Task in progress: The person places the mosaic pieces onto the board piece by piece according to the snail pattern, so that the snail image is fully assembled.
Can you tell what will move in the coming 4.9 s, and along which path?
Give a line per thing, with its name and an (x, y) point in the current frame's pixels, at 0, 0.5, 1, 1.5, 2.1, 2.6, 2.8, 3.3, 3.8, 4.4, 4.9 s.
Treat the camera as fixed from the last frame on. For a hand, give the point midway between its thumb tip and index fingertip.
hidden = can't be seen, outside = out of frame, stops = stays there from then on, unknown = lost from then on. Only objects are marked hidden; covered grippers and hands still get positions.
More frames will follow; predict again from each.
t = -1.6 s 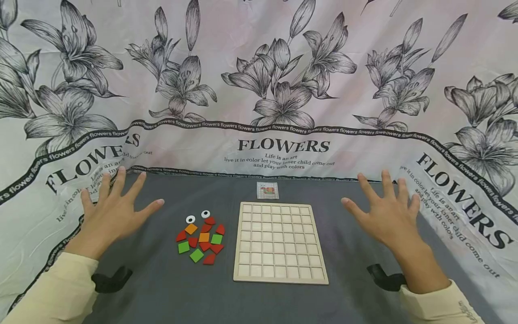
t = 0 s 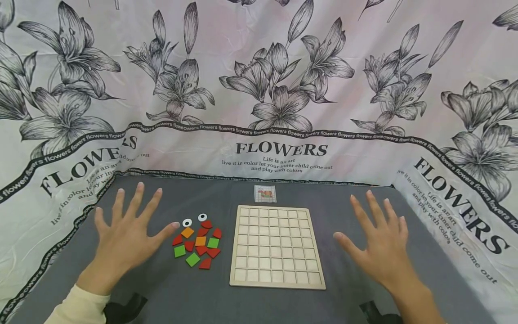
left hand: (173, 204) (185, 215) (190, 222) (190, 224) (190, 226) (191, 227) (191, 227) (193, 230) (206, 247) (217, 251) (219, 253)
right hand: (346, 215) (333, 233) (325, 239) (319, 246) (315, 253) (312, 259) stops

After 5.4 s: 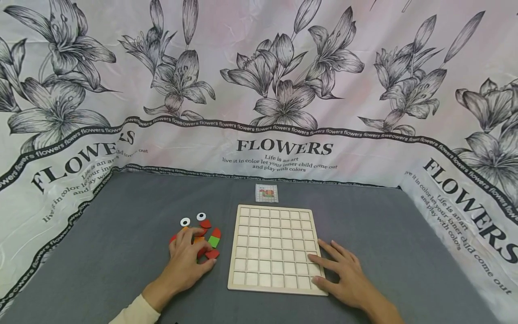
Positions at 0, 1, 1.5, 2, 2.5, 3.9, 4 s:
red quarter-circle tile: (213, 255) (227, 244) (254, 234) (284, 225) (299, 227) (298, 235) (298, 235)
left hand: (219, 255) (232, 242) (259, 233) (288, 224) (302, 224) (302, 230) (301, 230)

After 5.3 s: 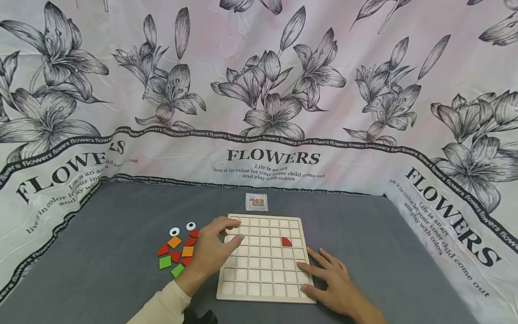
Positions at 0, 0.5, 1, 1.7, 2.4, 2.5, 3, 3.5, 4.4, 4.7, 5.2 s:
red quarter-circle tile: hidden hidden (206, 242) (209, 242) (222, 238) (224, 238) (254, 240) (275, 241) (288, 251) stops
left hand: (247, 229) (217, 229) (216, 237) (215, 238) (227, 236) (230, 236) (259, 237) (279, 238) (293, 248) stops

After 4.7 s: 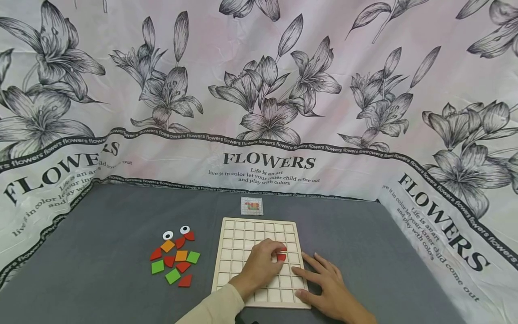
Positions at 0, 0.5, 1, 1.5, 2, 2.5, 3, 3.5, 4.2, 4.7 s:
left hand: (288, 253) (288, 252) (287, 251) (282, 247) (257, 239) (231, 240) (201, 237) (186, 239) (188, 248) (187, 247)

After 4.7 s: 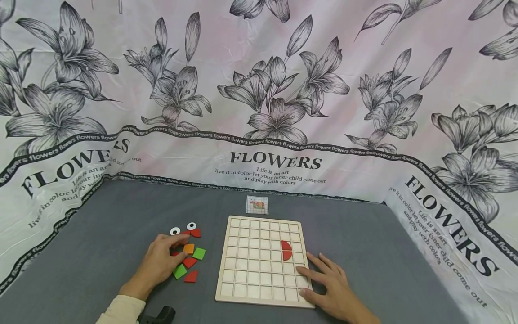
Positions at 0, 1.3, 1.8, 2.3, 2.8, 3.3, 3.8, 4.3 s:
orange square tile: (189, 248) (227, 234) (253, 232) (269, 236) (276, 242) stops
left hand: (194, 244) (232, 232) (257, 231) (272, 233) (278, 238) stops

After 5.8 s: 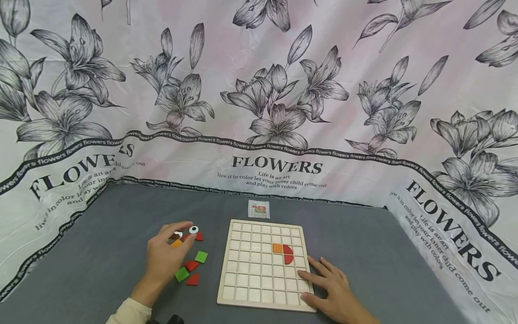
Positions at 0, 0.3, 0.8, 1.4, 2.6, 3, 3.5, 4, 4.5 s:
orange square tile: (176, 244) (176, 244) (176, 244) (178, 244) (199, 238) (217, 240) (247, 244) (272, 249) (279, 253)
left hand: (199, 229) (187, 230) (183, 237) (181, 240) (202, 237) (220, 238) (250, 241) (273, 245) (280, 249)

